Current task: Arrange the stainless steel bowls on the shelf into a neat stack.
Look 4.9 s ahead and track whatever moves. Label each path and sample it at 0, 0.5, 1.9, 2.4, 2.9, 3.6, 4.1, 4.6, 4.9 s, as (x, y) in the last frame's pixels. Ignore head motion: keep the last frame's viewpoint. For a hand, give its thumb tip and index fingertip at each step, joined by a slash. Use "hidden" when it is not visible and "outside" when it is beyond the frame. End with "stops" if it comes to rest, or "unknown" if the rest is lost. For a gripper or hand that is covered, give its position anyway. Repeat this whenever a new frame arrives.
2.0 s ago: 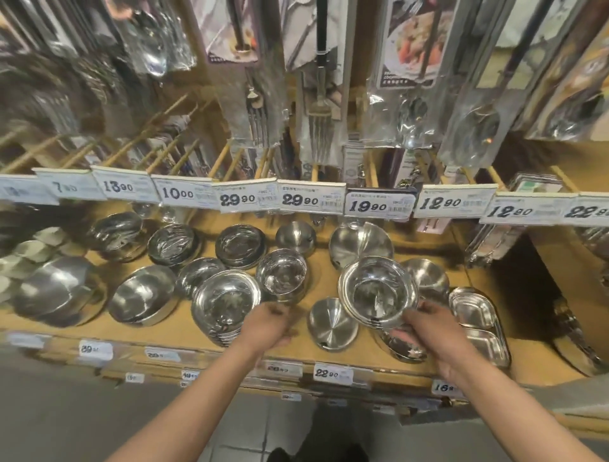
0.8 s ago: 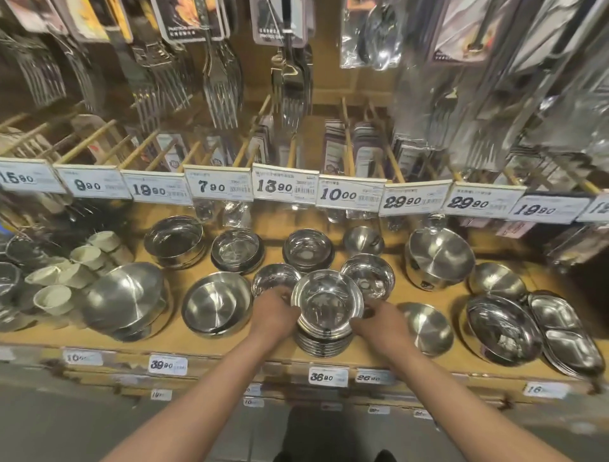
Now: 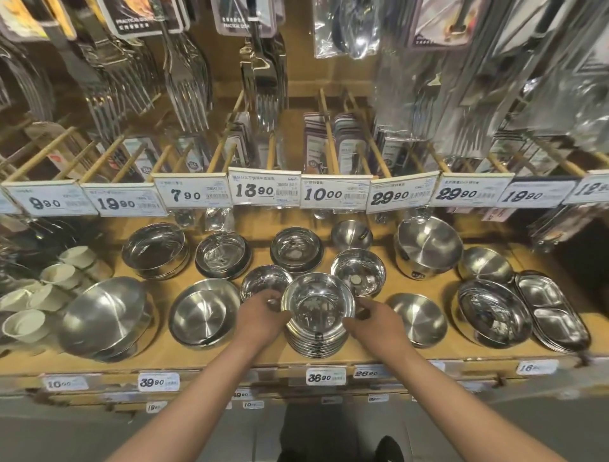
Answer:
small brushed steel bowl: (485, 266) (485, 266) (492, 253) (442, 290) (408, 306) (415, 307) (415, 308) (417, 311) (418, 312)
left hand: (290, 310)/(283, 298) (352, 281)/(353, 271) (400, 334)/(387, 326) (403, 327)/(395, 331) (376, 360)/(375, 356) (372, 362)/(372, 354) (404, 324)/(405, 317) (399, 319)/(398, 318) (398, 319)/(397, 319)
right hand: (344, 319)/(342, 314) (472, 299)/(463, 299) (510, 258)/(517, 265) (465, 294)/(468, 296) (433, 307)/(427, 307) (440, 307)/(440, 308) (435, 307)/(434, 302) (444, 310)/(432, 302) (443, 313)/(435, 312)

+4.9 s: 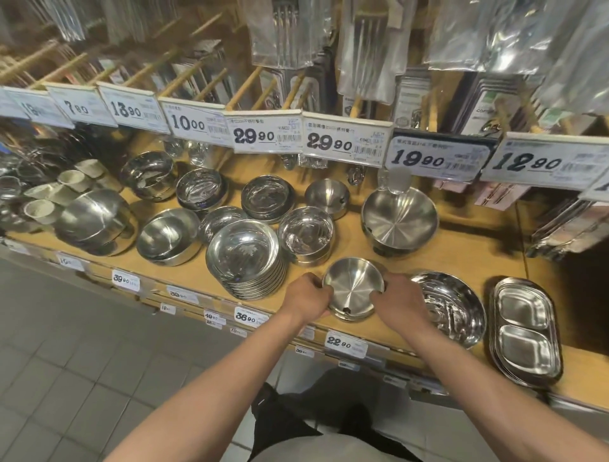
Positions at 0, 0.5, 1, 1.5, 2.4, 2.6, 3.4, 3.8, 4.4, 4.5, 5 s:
small brushed steel bowl: (164, 235) (164, 235) (164, 235) (164, 235) (165, 230) (159, 218) (190, 213) (195, 218) (190, 220) (198, 222) (291, 252)
large brushed steel bowl: (92, 219) (92, 219) (92, 219) (92, 219) (88, 217) (96, 215) (167, 227) (171, 231) (159, 230) stops
left hand: (329, 287)/(326, 286) (253, 264)/(256, 272) (103, 255)/(108, 260) (64, 209)/(68, 219) (66, 227)/(66, 223) (69, 217)/(65, 214) (129, 227)/(135, 224) (128, 233)/(137, 224) (134, 217)/(132, 206) (139, 209)/(143, 199) (253, 235)/(256, 238)
right hand: (377, 293)/(373, 291) (330, 232)/(329, 225) (183, 230)/(183, 232) (168, 226)/(175, 232) (175, 236)/(188, 225) (175, 223)/(177, 216) (209, 228)/(214, 210) (210, 234)/(223, 217) (211, 236)/(215, 220) (221, 239)/(221, 224) (316, 275)/(314, 258)

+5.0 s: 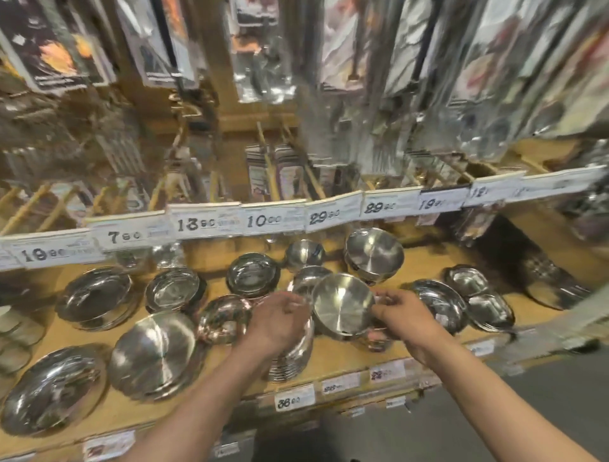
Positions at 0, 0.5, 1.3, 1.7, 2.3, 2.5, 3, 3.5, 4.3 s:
small brushed steel bowl: (343, 304) (382, 303) (378, 307) (380, 308) (387, 311) (385, 310) (386, 309) (380, 309) (380, 309)
left hand: (309, 302)/(306, 305) (360, 311)/(358, 310) (353, 312)/(356, 313) (352, 310)/(354, 312) (363, 310)/(371, 315) (362, 310)/(371, 314) (365, 309)/(372, 313) (330, 295)/(337, 297) (66, 391)/(81, 390)
right hand: (369, 314)/(360, 301) (399, 303)/(394, 293) (393, 310)/(392, 300) (394, 310)/(394, 302) (405, 309)/(397, 304) (403, 307)/(397, 301) (403, 307)/(397, 302) (390, 271)/(385, 256) (213, 318)/(208, 317)

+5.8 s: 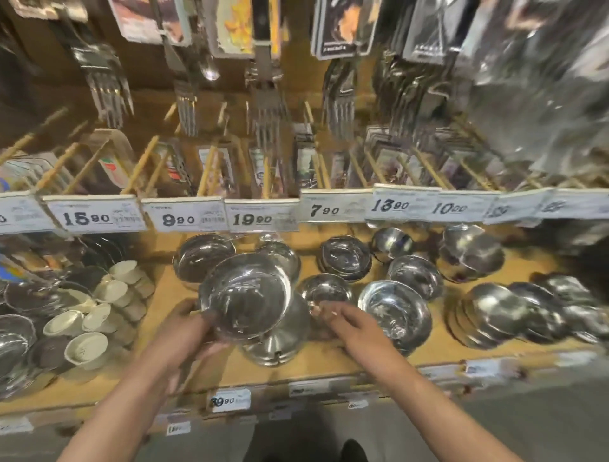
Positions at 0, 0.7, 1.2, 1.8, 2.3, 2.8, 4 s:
polished steel bowl: (245, 296) (573, 317) outside (568, 300) (559, 306) (551, 305) (553, 319)
left hand: (224, 323)/(218, 306) (552, 317)/(559, 329) (606, 298)/(585, 307) (573, 310)/(572, 311) (575, 321)/(554, 316) (553, 318)/(537, 319) (483, 293)/(484, 289)
right hand: (324, 314)/(317, 306) outside outside (600, 310)/(584, 294) (587, 309)/(574, 291) (583, 312)/(571, 292) (519, 246)/(512, 242)

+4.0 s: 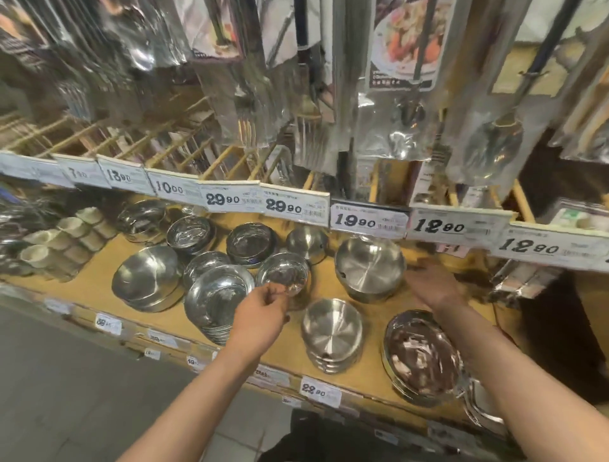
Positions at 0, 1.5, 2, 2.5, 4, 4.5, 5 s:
large brushed steel bowl: (369, 266) (453, 313) (455, 331) (415, 328) (212, 259) (332, 375) (412, 449)
small polished steel bowl: hidden (366, 271) (365, 271) (260, 276) (51, 244) (119, 267) (156, 290)
left hand: (280, 296)/(288, 294) (352, 268)/(348, 269) (348, 269)/(346, 267) (250, 280)/(255, 275) (99, 258)/(109, 253) (168, 280)/(174, 275) (197, 295)/(203, 288)
right hand: (397, 267)/(411, 265) (484, 351)/(495, 323) (481, 375)/(493, 349) (443, 372)/(447, 342) (224, 289)/(235, 277) (349, 438)/(362, 425) outside

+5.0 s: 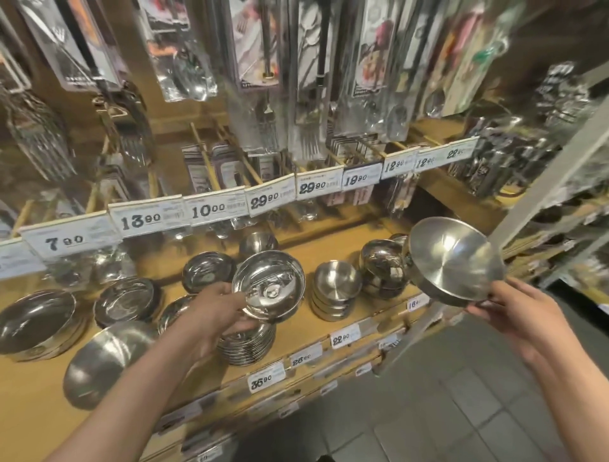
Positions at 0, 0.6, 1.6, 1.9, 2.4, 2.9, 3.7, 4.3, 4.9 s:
large brushed steel bowl: (455, 259) (347, 252) (139, 337) (125, 338) (96, 362) (105, 358) stops
small polished steel bowl: (268, 285) (84, 341) (0, 428) outside stops
left hand: (254, 303)/(251, 297) (67, 366)/(66, 364) outside outside (44, 375)/(48, 379) (59, 364)/(56, 377) (66, 369)/(66, 365) (40, 348)/(42, 347) (27, 359)/(34, 353)
right hand: (482, 286)/(478, 279) (369, 276)/(366, 266) (170, 340)/(170, 318) (163, 337)/(150, 322) (127, 326)/(123, 330) (136, 346)/(134, 327) (141, 343)/(134, 343) (182, 296)/(198, 296) (200, 292)/(205, 284)

